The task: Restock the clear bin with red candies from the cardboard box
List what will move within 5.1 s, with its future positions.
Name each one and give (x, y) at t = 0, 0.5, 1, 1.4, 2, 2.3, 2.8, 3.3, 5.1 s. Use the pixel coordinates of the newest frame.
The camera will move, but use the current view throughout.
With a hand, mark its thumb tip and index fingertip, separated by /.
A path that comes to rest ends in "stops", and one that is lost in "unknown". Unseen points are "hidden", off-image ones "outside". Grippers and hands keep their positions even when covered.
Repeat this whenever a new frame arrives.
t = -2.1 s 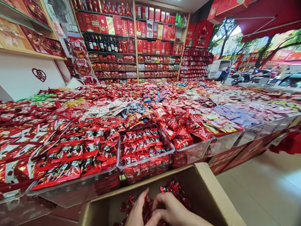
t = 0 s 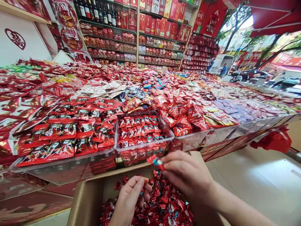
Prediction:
red candy with blue patch: hidden hidden hidden hidden hidden hidden (139, 184) (147, 179) hidden
left hand: (145, 178)/(149, 182) (148, 183)/(150, 185) (149, 184)/(150, 185) (150, 185)/(151, 186) (152, 187)/(152, 187) (150, 184)/(151, 183) (138, 178)/(140, 167) (151, 184)/(152, 174) (154, 193)/(157, 191)
right hand: (167, 174)/(162, 169) (143, 138)/(144, 136) (144, 141)/(141, 137) (146, 143)/(144, 141) (153, 139)/(153, 139) (156, 134)/(156, 135) (152, 157)/(150, 162) (151, 174)/(153, 183) unknown

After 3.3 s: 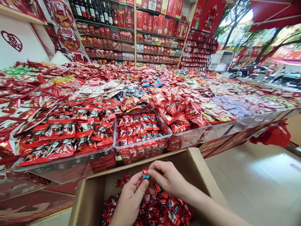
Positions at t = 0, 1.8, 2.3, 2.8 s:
left hand: (150, 180)/(151, 171) (154, 188)/(157, 186) (151, 185)/(155, 183) (145, 180)/(147, 173)

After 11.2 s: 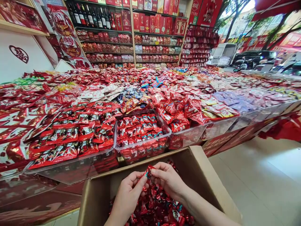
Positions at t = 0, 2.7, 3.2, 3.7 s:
red candy with white lettering: hidden hidden (153, 174) (150, 180)

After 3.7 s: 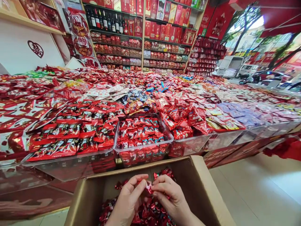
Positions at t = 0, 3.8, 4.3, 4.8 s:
red snack packet with gold edge: hidden hidden (120, 164) (127, 177)
right hand: (156, 194)/(150, 191) (125, 107)/(123, 105) (124, 159)/(129, 160) (131, 189)/(132, 180)

